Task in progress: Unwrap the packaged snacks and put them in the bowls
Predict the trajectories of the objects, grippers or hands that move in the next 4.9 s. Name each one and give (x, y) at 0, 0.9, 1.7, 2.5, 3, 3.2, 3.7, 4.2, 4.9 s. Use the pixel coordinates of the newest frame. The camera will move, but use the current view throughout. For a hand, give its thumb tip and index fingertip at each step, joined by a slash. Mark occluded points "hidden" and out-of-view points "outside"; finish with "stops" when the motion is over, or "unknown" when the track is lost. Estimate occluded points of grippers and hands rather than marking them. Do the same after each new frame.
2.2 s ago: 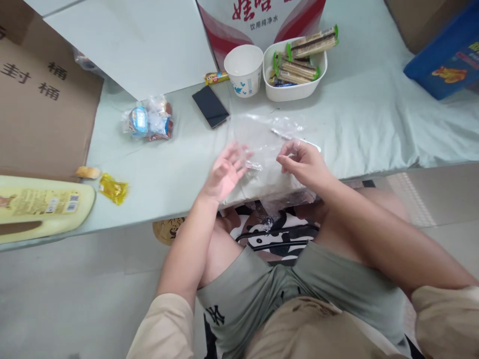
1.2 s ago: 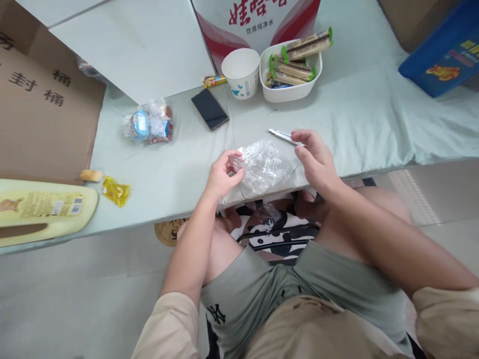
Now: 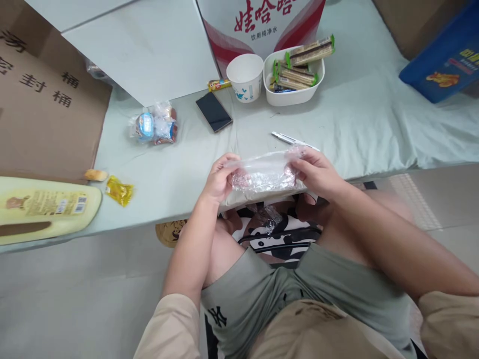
clear plastic wrap: (263, 173) (276, 157) (265, 153) (241, 44) hidden hidden hidden hidden hidden
green-ended biscuit stick packet: (311, 52) (311, 52) (311, 52) (311, 52) (311, 52) (311, 52) (314, 47) (296, 60) (292, 64)
left hand: (240, 165)/(238, 164) (270, 173)/(259, 154) (267, 160)/(253, 155) (232, 58)/(231, 51) unknown
right hand: (287, 161)/(285, 162) (279, 168)/(287, 171) (266, 164)/(264, 140) (252, 164)/(244, 167) (248, 160)/(241, 163) (245, 163)/(238, 167) (247, 163)/(240, 168) (246, 161)/(239, 166) (255, 170)/(249, 172)

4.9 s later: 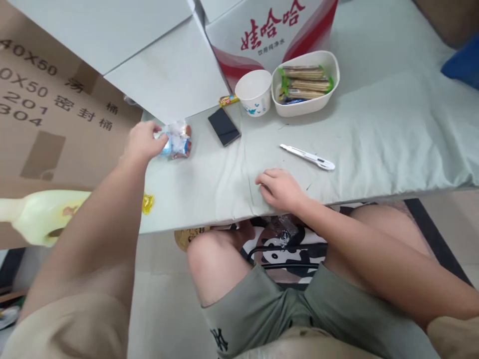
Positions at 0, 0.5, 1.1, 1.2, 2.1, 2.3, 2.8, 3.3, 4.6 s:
dark blue snack packet: (178, 147) (176, 142) (169, 156) (172, 159) (257, 167) (254, 170) (254, 178) (251, 176) (243, 171)
clear plastic wrap: (176, 142) (176, 140) (170, 153) (173, 157) (260, 159) (257, 168) (258, 180) (254, 177) (248, 171)
left hand: (165, 138)/(163, 132) (184, 151)/(174, 138) (170, 163)/(163, 146) (170, 168)/(164, 153) (247, 175)/(250, 164) (247, 179)/(254, 167) (256, 177)/(255, 178) (247, 172)/(244, 172) (234, 166)/(232, 170)
right hand: (262, 185)/(257, 186) (260, 186)/(258, 188) (262, 187)/(259, 190) (263, 188)/(259, 190) (272, 180)/(263, 159) (268, 181)/(256, 171) (270, 181)/(268, 164) (291, 162)/(288, 153) (300, 161)/(295, 148)

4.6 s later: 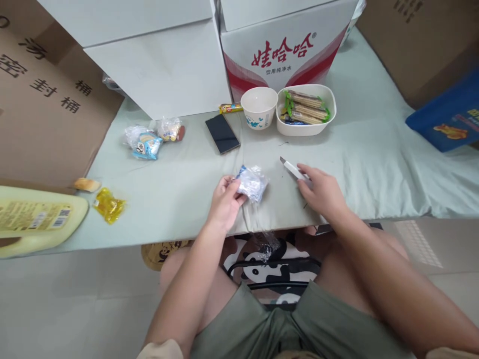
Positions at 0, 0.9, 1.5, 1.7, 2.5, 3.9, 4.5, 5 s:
dark blue snack packet: (251, 184) (263, 185) (260, 183) (261, 183) (276, 190) (275, 106) (263, 120) (263, 120)
clear plastic wrap: (252, 184) (262, 182) (261, 181) (259, 181) (256, 199) (267, 188) (259, 186) (261, 185)
red-brown cookie packet: hidden hidden hidden hidden (269, 192) (316, 104) (316, 111) (291, 111)
white utility knife: (299, 176) (297, 158) stops
left hand: (240, 178)/(233, 182) (221, 177)/(213, 172) (233, 186)/(233, 184) (226, 187)/(225, 187) (256, 200)/(242, 201) (238, 171)/(235, 171) (233, 174)/(230, 175) (232, 175)/(230, 175)
right hand: (301, 180)/(295, 167) (324, 178)/(316, 174) (295, 182)/(290, 171) (296, 190)/(295, 193) (272, 203)/(263, 178) (306, 111)/(304, 100) (311, 120)/(311, 106) (287, 101)/(300, 102)

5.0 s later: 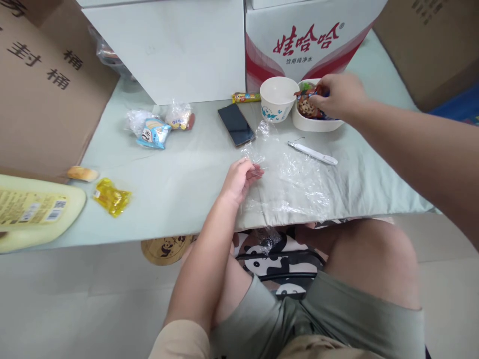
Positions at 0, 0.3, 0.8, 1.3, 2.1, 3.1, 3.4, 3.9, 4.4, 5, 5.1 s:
dark blue snack packet: (321, 106) (321, 106) (324, 109) (336, 108) stops
clear plastic wrap: (286, 177) (284, 178) (282, 179) (283, 181) (267, 180) (284, 166) (289, 181) (288, 193) (283, 198) stops
left hand: (255, 166)/(252, 167) (253, 166)/(250, 166) (253, 166)/(249, 167) (253, 166)/(248, 168) (231, 176)/(218, 155) (243, 169)/(239, 174) (246, 170)/(243, 176) (244, 170)/(241, 175) (242, 167)/(238, 176) (241, 170)/(233, 164) (240, 171)/(233, 164)
right hand: (311, 93)/(322, 96) (318, 89)/(326, 82) (328, 103)/(322, 88) (359, 107)/(353, 99) (297, 216)/(292, 215) (323, 177)/(318, 178) (335, 164)/(330, 174) (334, 170)/(334, 182) (321, 187)/(325, 174) (334, 195)/(326, 184) (336, 199)/(325, 187)

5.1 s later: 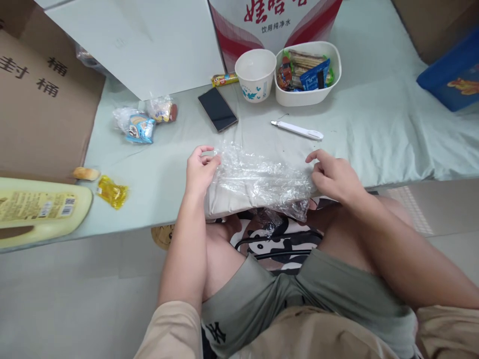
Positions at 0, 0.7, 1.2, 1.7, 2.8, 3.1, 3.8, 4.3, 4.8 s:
clear plastic wrap: (263, 179) (266, 182) (260, 184) (272, 173) (267, 178) (264, 171) (262, 178) (268, 166) (270, 176)
left hand: (219, 158)/(212, 151) (235, 161)/(232, 152) (251, 171)/(234, 159) (266, 169)/(263, 170) (237, 163)/(246, 168) (246, 163)/(241, 158) (241, 164)/(236, 145) (256, 166)/(247, 162) (253, 171)/(252, 160)
right hand: (316, 176)/(306, 165) (299, 172)/(295, 162) (273, 200)/(260, 182) (278, 165)/(272, 161) (286, 183)/(277, 179) (278, 187)/(285, 197) (274, 177)/(279, 177) (277, 170)/(278, 169) (291, 162)/(284, 169)

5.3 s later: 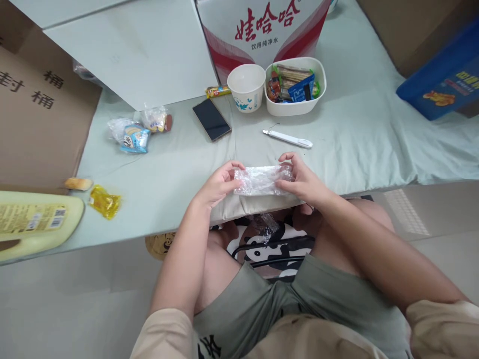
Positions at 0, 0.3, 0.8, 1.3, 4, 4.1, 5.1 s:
clear plastic wrap: (262, 181) (258, 187) (261, 192) (261, 188) hidden hidden hidden
left hand: (246, 183)/(243, 171) (245, 185)/(243, 163) (255, 177)/(246, 170) (255, 177)/(251, 174) (253, 106)/(252, 99) (248, 89)/(246, 90) (174, 138)/(169, 130)
right hand: (274, 184)/(278, 164) (283, 167)/(280, 156) (269, 193)/(270, 199) (268, 193)/(268, 193) (258, 169)/(245, 159) (259, 170)/(247, 162) (263, 182)/(254, 179)

